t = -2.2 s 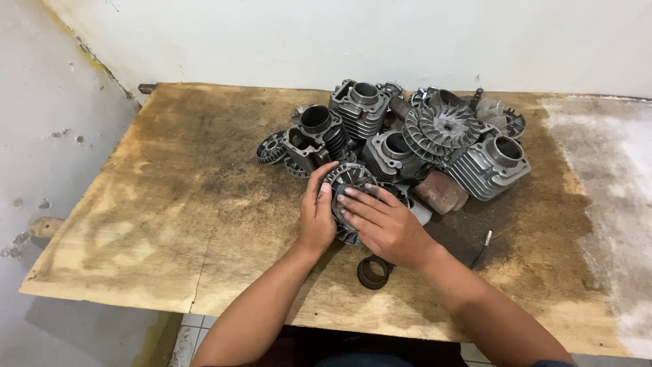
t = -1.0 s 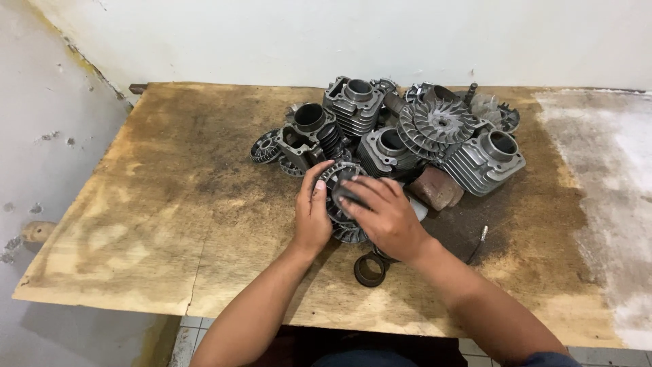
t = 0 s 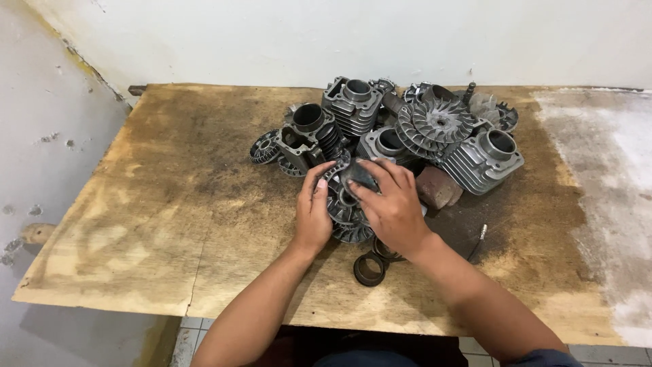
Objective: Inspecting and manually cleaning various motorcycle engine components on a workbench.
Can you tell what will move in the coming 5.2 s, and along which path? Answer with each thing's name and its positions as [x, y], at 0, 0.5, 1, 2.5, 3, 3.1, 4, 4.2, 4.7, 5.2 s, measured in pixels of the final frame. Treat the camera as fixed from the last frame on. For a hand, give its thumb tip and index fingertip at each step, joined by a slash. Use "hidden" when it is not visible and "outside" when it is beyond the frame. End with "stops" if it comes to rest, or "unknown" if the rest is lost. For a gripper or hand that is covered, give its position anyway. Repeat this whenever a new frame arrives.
dark gray sandpaper piece: [360, 176] [353, 191] [362, 180] [358, 196] [355, 200] [361, 184] [362, 183] [338, 200] [350, 195] [360, 187]
left hand: [324, 183]/[337, 165] [321, 182]/[335, 164] [320, 181]/[333, 163] [308, 175]/[321, 157] [310, 179]/[323, 159] [308, 178]/[320, 159] [311, 176]/[324, 158] [308, 178]/[321, 158] stops
right hand: [356, 191]/[348, 184] [346, 204]/[341, 198] [356, 191]/[350, 186] [351, 206]/[344, 199] [347, 215]/[337, 204] [355, 198]/[350, 191] [362, 200]/[352, 191] [344, 214]/[334, 204] [346, 210]/[336, 201] [355, 199]/[347, 190]

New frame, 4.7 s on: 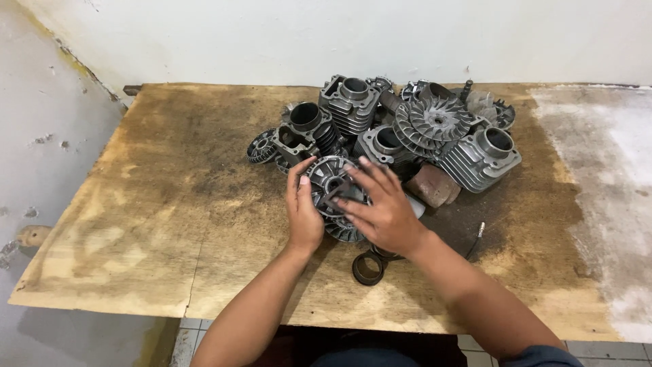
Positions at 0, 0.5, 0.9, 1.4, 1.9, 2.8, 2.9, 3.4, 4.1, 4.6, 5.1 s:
round metal variator pulley: [334, 186] [335, 187] [338, 189] [344, 191] [343, 191] [339, 182] [339, 180] [352, 178] [350, 175] stops
dark gray sandpaper piece: [348, 194] [359, 186] [368, 176] [353, 176] [354, 184] [383, 162] [381, 164] [379, 183] [388, 170] [394, 161] [355, 172]
left hand: [305, 177]/[317, 158] [305, 178]/[317, 159] [309, 181]/[320, 161] [318, 184]/[331, 163] [316, 184]/[329, 163] [317, 182]/[323, 155] [322, 184]/[324, 156] [368, 204]/[366, 178] [327, 177]/[321, 169] [329, 177]/[328, 165] [330, 177]/[325, 163]
right hand: [345, 208]/[334, 200] [354, 198]/[346, 189] [366, 189]/[359, 182] [356, 188]/[352, 181] [352, 197]/[356, 196] [381, 179]/[380, 176] [380, 180]/[376, 178] [379, 175]/[371, 175] [377, 178]/[374, 168] [388, 172]/[391, 170] [368, 182]/[362, 172]

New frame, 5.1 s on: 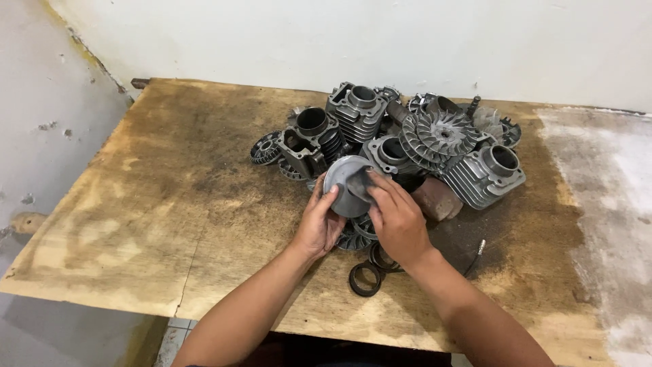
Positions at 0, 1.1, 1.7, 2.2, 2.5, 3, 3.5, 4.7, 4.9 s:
round metal variator pulley: [350, 186] [346, 193] [348, 200] [351, 197] [349, 200] stops
dark gray sandpaper piece: [361, 183] [351, 186] [359, 185] [339, 203] [360, 186] [349, 196] [347, 203] [353, 198] [360, 191]
left hand: [334, 187]/[330, 172] [316, 190]/[332, 173] [324, 185]/[345, 169] [324, 186]/[343, 174] [327, 183]/[348, 171] [327, 188]/[348, 171] [327, 186]/[350, 164] [332, 189]/[353, 165] [332, 189]/[352, 166]
right hand: [373, 195]/[368, 184] [335, 225]/[341, 185] [343, 219]/[349, 176] [333, 243]/[328, 204] [345, 219]/[352, 176] [340, 234]/[340, 197] [335, 234]/[339, 200] [336, 229]/[344, 190] [348, 214]/[357, 178]

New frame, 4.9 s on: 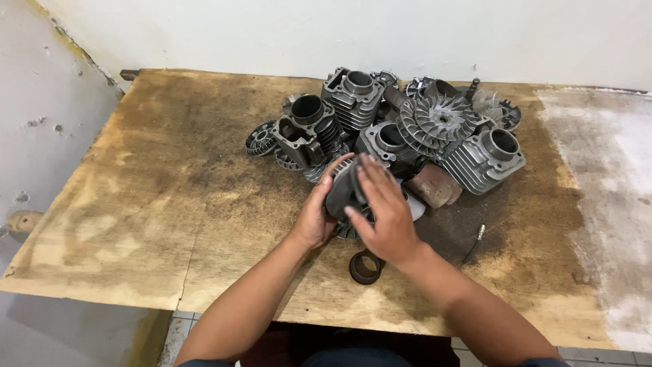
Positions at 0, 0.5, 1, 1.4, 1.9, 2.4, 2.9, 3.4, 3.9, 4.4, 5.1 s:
round metal variator pulley: [347, 189] [345, 186] [346, 186] [343, 183] [332, 177] [327, 174] [324, 169] [327, 169] [328, 171] [334, 176] [339, 178]
dark gray sandpaper piece: [360, 177] [366, 172] [368, 173] [368, 170] [359, 176] [352, 182] [336, 196] [336, 196] [346, 182] [342, 181] [337, 187]
left hand: [330, 176]/[351, 152] [326, 176]/[347, 150] [326, 177]/[347, 151] [316, 170]/[338, 144] [297, 160]/[323, 141] [290, 158]/[313, 142] [285, 158]/[311, 150] [285, 159]/[320, 156] [289, 164]/[319, 157] [296, 159]/[332, 156] [301, 161]/[332, 153]
right hand: [347, 202]/[355, 164] [350, 200]/[365, 157] [346, 198]/[366, 152] [347, 203]/[365, 158] [337, 214]/[356, 167] [329, 220]/[349, 171] [318, 240]/[333, 185] [341, 214]/[332, 188] [333, 216]/[341, 177] [329, 223]/[340, 176] [338, 212]/[329, 186]

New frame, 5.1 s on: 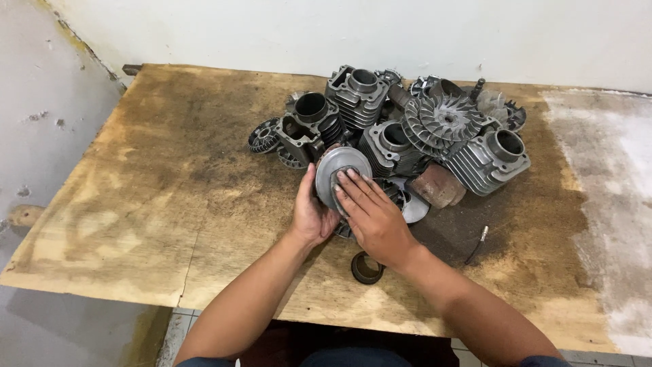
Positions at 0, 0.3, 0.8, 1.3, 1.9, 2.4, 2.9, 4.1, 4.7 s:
dark gray sandpaper piece: [341, 187] [355, 177] [342, 187] [336, 191] [347, 181] [351, 175] [350, 177] [343, 188] [355, 172]
left hand: [306, 159]/[337, 152] [312, 164]/[344, 161] [302, 160]/[341, 156] [299, 159]/[337, 157] [306, 161]/[340, 159] [306, 159]/[340, 157] [306, 161]/[337, 157] [300, 159]/[332, 151] [321, 167]/[345, 158]
right hand: [342, 211]/[334, 185] [360, 197]/[345, 177] [350, 206]/[336, 189] [344, 210]/[330, 192] [355, 196]/[339, 181] [356, 192]/[345, 174] [358, 191]/[346, 173] [351, 201]/[336, 184] [350, 196]/[344, 177]

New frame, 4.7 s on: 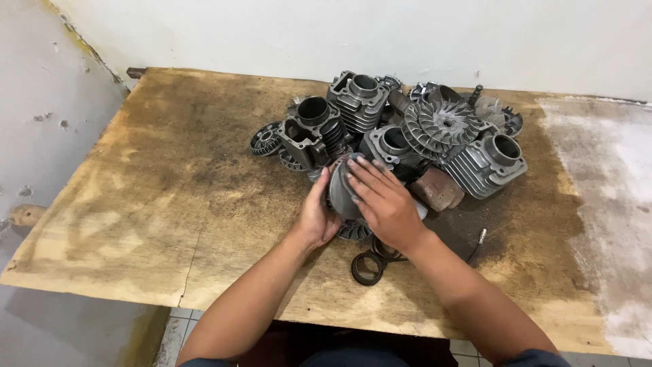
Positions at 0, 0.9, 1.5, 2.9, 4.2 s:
round metal variator pulley: [351, 187] [354, 189] [339, 172] [311, 165] [367, 154]
dark gray sandpaper piece: [356, 171] [354, 166] [328, 211] [368, 180] [376, 181]
left hand: [322, 167]/[345, 158] [326, 168]/[349, 157] [297, 161]/[331, 159] [266, 161]/[293, 150] [355, 166]/[338, 125]
right hand: [350, 195]/[345, 176] [351, 194]/[345, 167] [327, 233]/[320, 216] [367, 192]/[366, 188] [387, 174]/[399, 145]

